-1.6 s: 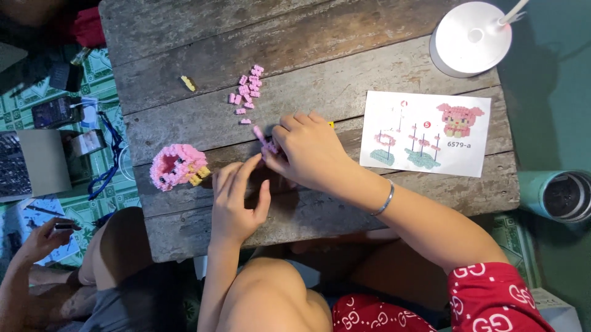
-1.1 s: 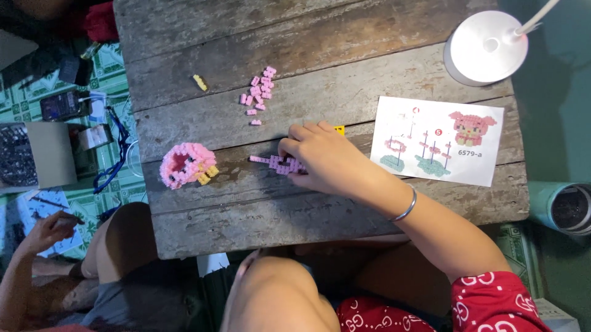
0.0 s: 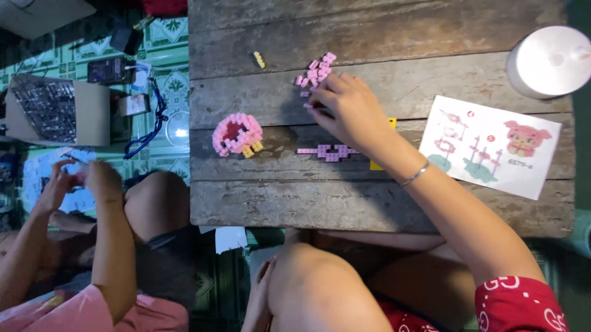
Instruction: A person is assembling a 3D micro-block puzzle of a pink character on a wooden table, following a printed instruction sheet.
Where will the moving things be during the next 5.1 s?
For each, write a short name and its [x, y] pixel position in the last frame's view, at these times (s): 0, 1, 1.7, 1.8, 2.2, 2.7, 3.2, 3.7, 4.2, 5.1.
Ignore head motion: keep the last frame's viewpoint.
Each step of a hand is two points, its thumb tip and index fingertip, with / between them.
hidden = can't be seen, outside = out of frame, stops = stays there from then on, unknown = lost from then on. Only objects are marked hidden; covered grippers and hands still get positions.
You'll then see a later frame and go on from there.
long pink micro-block assembly: [331, 152] [334, 158] [337, 159] [336, 159] [337, 159] [334, 157] [336, 158] [336, 157] [328, 149] [324, 142]
small pink brick: [308, 105] [349, 136] [337, 147] [337, 147] [336, 147] [333, 147] hidden hidden hidden hidden
small pink brick: hidden hidden hidden hidden hidden hidden hidden [356, 90] [361, 106] [334, 142]
left hand: [272, 255]/[282, 257] [339, 171]/[337, 154] [342, 172]/[335, 154] [342, 171]/[335, 154] [341, 172]/[333, 157] [338, 169]/[333, 154] [340, 173]/[334, 155] [339, 173]/[334, 155] [329, 164]/[328, 148] [325, 157]/[324, 145]
right hand: [310, 110]/[313, 103] [351, 141]/[350, 133] [345, 150]/[341, 140] [344, 150]/[341, 140] [342, 151]/[343, 143] [349, 151]/[345, 150] [337, 93]/[333, 60] [357, 93]/[356, 86] [364, 114]/[357, 102] [339, 145]/[334, 138]

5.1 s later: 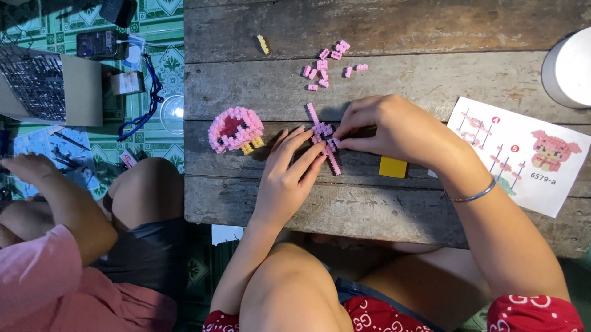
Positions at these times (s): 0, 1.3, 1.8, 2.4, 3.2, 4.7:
blue and white cardboard toy box: [226, 233] [226, 233] [226, 233] [226, 233] [226, 233] [226, 207]
left hand: [324, 156]/[324, 144] [323, 155]/[325, 144] [322, 156]/[324, 144] [319, 157]/[322, 146] [321, 158]/[324, 145] [208, 217]/[216, 220]
right hand: [341, 145]/[336, 137] [339, 148]/[338, 137] [338, 149]/[339, 148] [343, 160]/[337, 146] [326, 86]/[312, 71] [327, 162]/[321, 166]

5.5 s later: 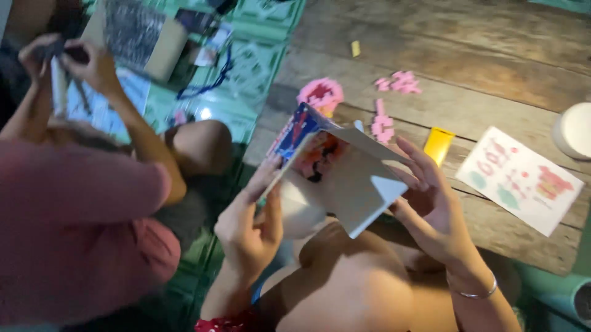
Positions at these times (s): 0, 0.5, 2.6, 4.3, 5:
blue and white cardboard toy box: [334, 171] [378, 153] [388, 161] [249, 181] [233, 207]
small pink brick: hidden hidden hidden [476, 144] [405, 125]
left hand: [275, 193]/[276, 171] [329, 185]/[330, 164] [374, 205]/[378, 180] [215, 185]/[211, 193] [225, 224]/[217, 219]
right hand: [392, 199]/[401, 145] [457, 187]/[455, 185] [408, 174]/[403, 185] [465, 157]/[476, 148] [407, 129]/[403, 125]

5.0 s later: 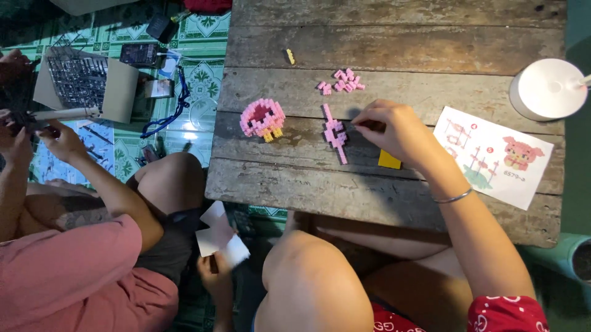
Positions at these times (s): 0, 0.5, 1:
long pink micro-block assembly: [334, 134] [334, 134] [331, 119]
blue and white cardboard toy box: [222, 236] [218, 223] [218, 223]
small pink brick: [355, 124] [357, 122] [345, 136]
left hand: [215, 256]/[207, 252] [332, 170]/[309, 148] [337, 154]/[328, 115]
right hand: [358, 129]/[353, 124] [362, 132]/[360, 124] [352, 140]/[350, 134]

